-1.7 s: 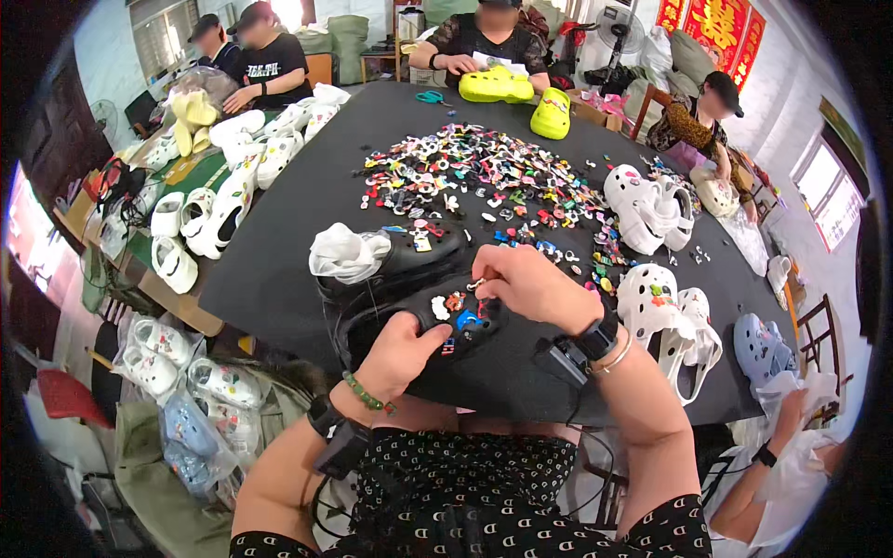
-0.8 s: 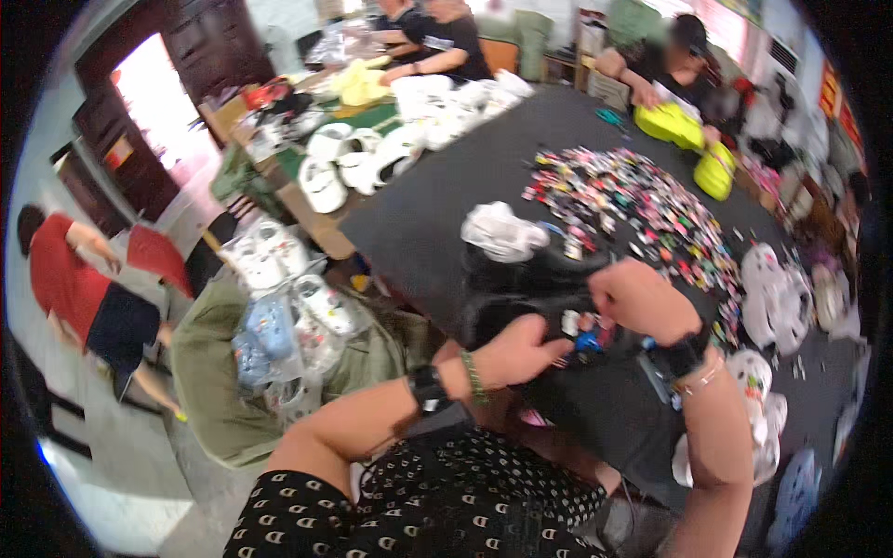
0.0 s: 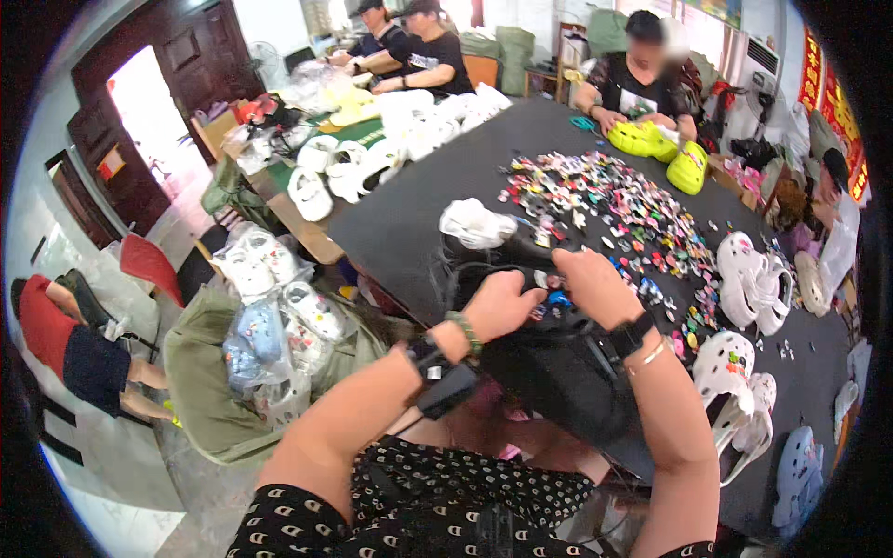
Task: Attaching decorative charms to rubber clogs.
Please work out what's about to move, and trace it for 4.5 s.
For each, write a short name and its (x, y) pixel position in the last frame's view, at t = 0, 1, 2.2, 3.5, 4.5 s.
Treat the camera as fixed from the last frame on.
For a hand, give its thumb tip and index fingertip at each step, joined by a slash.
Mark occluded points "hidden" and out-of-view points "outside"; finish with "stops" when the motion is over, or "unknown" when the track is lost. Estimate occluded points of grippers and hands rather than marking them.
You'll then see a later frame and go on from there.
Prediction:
black clog with charms and white stuffing: (502, 251) (520, 255) (517, 256) (508, 234) (498, 227)
left hand: (542, 291)/(523, 296) (536, 229)/(512, 233) (531, 231)/(510, 235) (528, 249)/(514, 252) (526, 256)/(514, 261)
right hand: (569, 274)/(564, 270) (623, 295)/(624, 285) (630, 343)/(636, 324) (541, 254)/(538, 244) (538, 238)/(535, 229)

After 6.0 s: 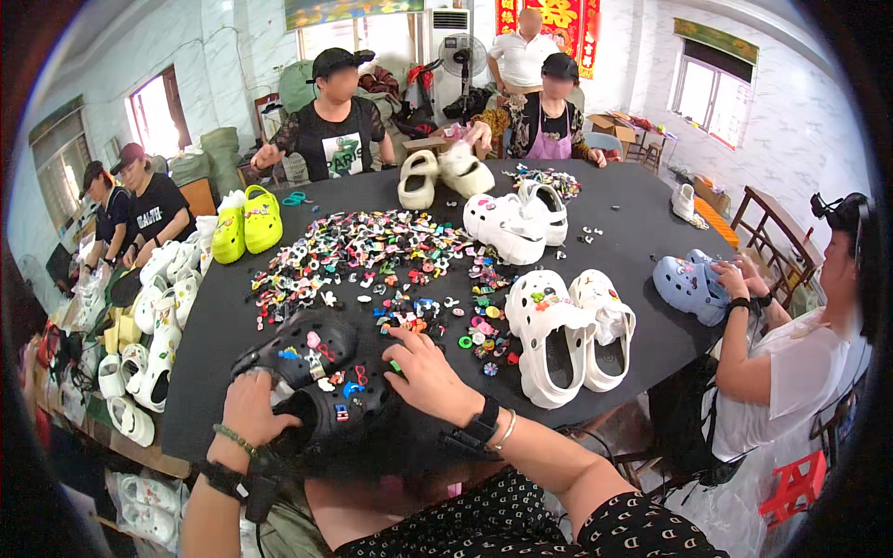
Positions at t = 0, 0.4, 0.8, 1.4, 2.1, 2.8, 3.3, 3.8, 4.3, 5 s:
black clog with charms: (336, 403) (271, 380) (156, 338) (139, 349) stops
black clog with charms and white stuffing: (296, 354) (228, 351) (126, 327) (115, 360) (114, 371) stops
white clog with yellow and red charms: (603, 326) (603, 326) (603, 326) (603, 326) (603, 326) (588, 335) (396, 359) (294, 407) (284, 407) (301, 401)
white clog with green and orange charms: (546, 333) (546, 333) (546, 333) (546, 333) (546, 333) (534, 314) (326, 311) (239, 375) (235, 383) (235, 383)
left hand: (292, 417)/(269, 389) (234, 402)/(226, 385) (139, 359)/(122, 356) (126, 347)/(118, 343) (583, 375)/(568, 339) (577, 338)/(552, 338) (350, 376)/(343, 345) (255, 418)/(236, 385) (247, 410)/(250, 412) (281, 390)/(270, 383)
right hand: (392, 377)/(391, 357) (409, 417)/(406, 400) (428, 416)/(423, 403) (415, 418)/(410, 404) (385, 424)/(385, 405) (377, 425)/(373, 403) (403, 416)/(397, 397) (411, 416)/(407, 402) stops

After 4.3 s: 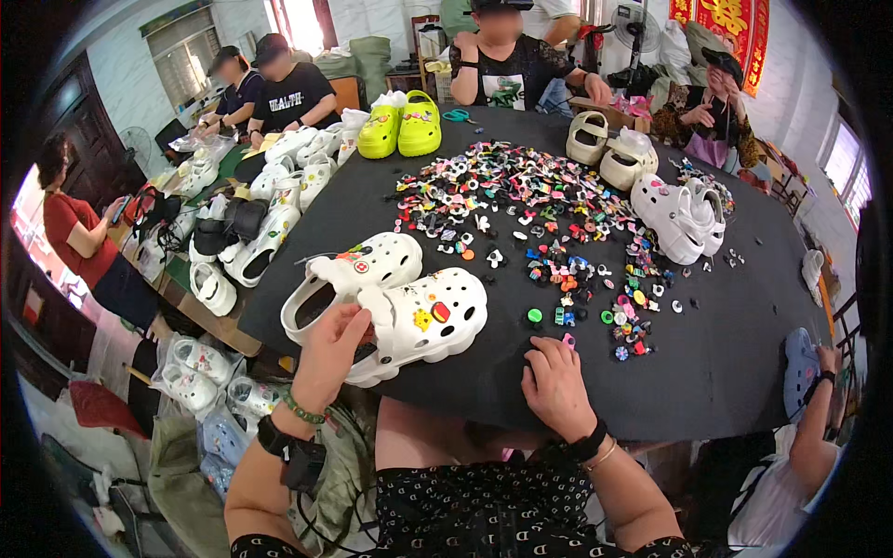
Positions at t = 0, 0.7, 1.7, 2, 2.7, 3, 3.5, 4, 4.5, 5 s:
white clog with yellow and red charms: (413, 322) (425, 319) (436, 337) stops
small pink and white charm: hidden hidden hidden hidden (521, 236) (491, 304) (453, 312) (449, 310) (446, 306) (447, 303)
left hand: (365, 313)/(366, 315) (407, 301)/(394, 290) (415, 334)/(403, 311) (419, 334)/(407, 309) (422, 339)/(409, 309) (420, 336)/(407, 310) (423, 338)/(408, 311) (426, 342)/(409, 312) (428, 329)/(416, 311) (427, 319)/(416, 304)
right hand: (529, 372)/(532, 357) (528, 371)/(533, 356) (541, 293)/(544, 274) (506, 256)/(505, 252) (528, 249)/(526, 245) (497, 307)/(493, 298) (461, 314)/(455, 308) (462, 315)/(454, 308) (462, 313)/(457, 304) (463, 306)/(456, 300)

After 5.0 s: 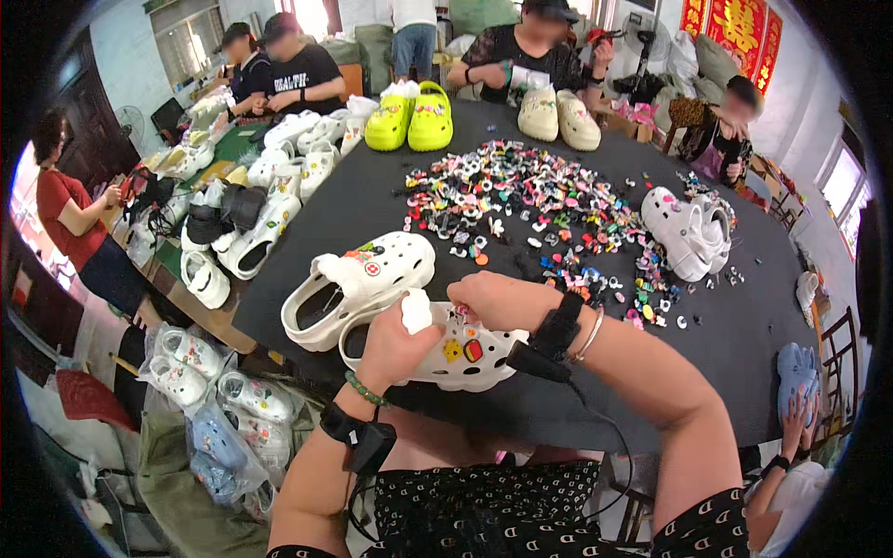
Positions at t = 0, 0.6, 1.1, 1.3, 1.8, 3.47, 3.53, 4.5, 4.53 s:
white clog with green and orange charms: (361, 282) (373, 273) (380, 265) (380, 266) (384, 271) stops
left hand: (440, 327)/(427, 310) (343, 256)/(340, 276) (389, 258)/(390, 253) (388, 271)/(390, 264) (400, 278)/(399, 263) (408, 289)/(405, 275) stops
right hand: (476, 314)/(469, 307) (550, 287)/(554, 279) (560, 284)/(566, 273) (520, 272)/(528, 259) (503, 296)/(504, 281) (438, 258)/(425, 240) (434, 247)/(414, 220) (435, 267)/(416, 220) (436, 268)/(423, 221)

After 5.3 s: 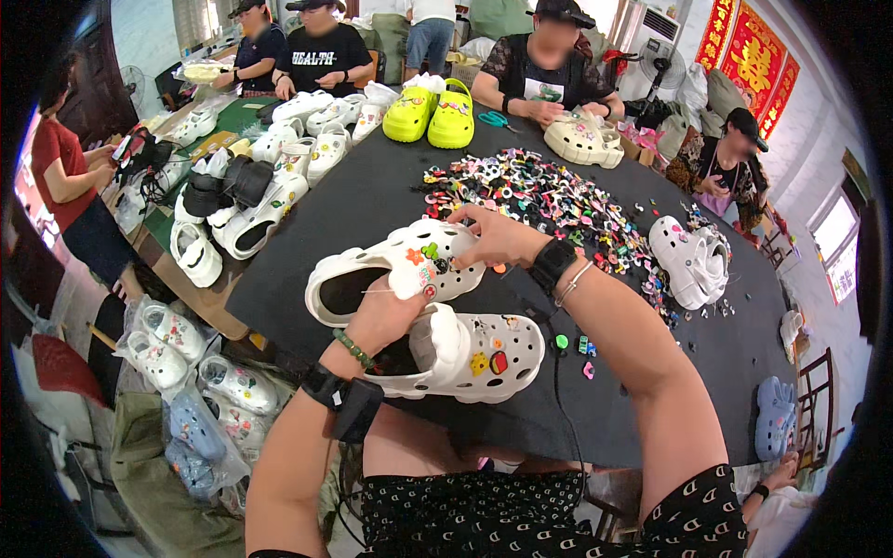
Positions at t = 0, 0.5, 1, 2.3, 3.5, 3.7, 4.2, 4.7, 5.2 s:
white clog with yellow and red charms: (462, 356) (462, 356) (462, 356) (307, 164) (218, 155) stops
white clog with green and orange charms: (400, 271) (400, 268) (406, 260) (242, 147) (214, 130) stops
left hand: (431, 294)/(424, 276) (431, 296)/(420, 273) (429, 278)/(404, 276) (250, 170)/(234, 173) (218, 213)/(208, 191) (217, 215)/(209, 193) (227, 286)/(219, 270) (197, 429)/(169, 434) (170, 368)/(150, 374)
right hand: (457, 269)/(449, 231) (452, 267)/(451, 223) (526, 302)/(526, 274) (537, 396)/(536, 386) (542, 387)/(538, 377) (543, 387)/(540, 376) (543, 379)/(541, 371) (540, 381)/(538, 370) (548, 380)/(545, 371)

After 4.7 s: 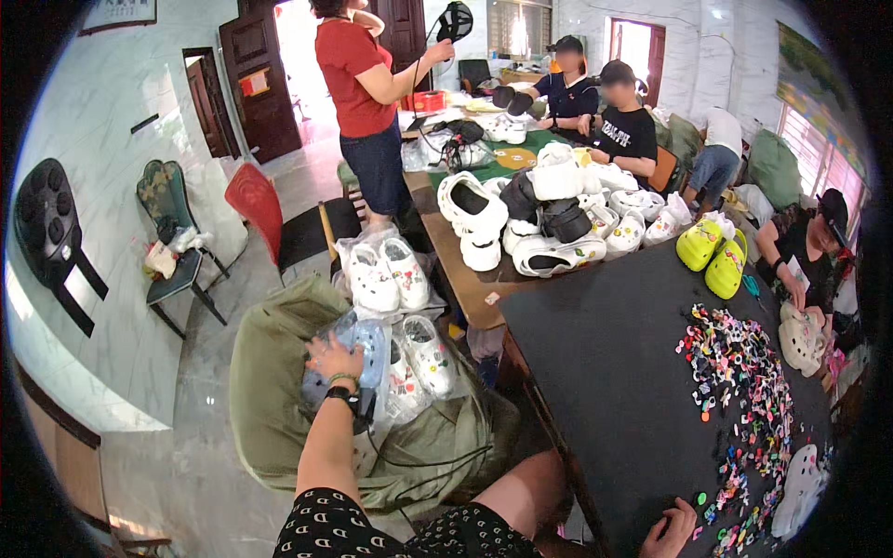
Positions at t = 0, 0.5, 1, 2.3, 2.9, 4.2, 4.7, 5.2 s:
pair of white clogs in a clear plastic bag: (386, 273) (386, 273) (387, 267) (481, 305) (686, 428) (694, 435) stops
left hand: (362, 350)/(333, 332) (382, 293)/(358, 281) (417, 303)/(400, 275) (378, 280)/(387, 267) (666, 450)/(677, 445) (412, 307)/(410, 290) (419, 312)/(425, 285) (414, 303)/(414, 301)
right hand: (667, 519)/(672, 510) (671, 522)/(676, 514) (673, 530)/(678, 520) (669, 516)/(675, 507) (665, 520)/(670, 514) (672, 533)/(691, 510) (675, 541)/(698, 517) (672, 543)/(700, 516)

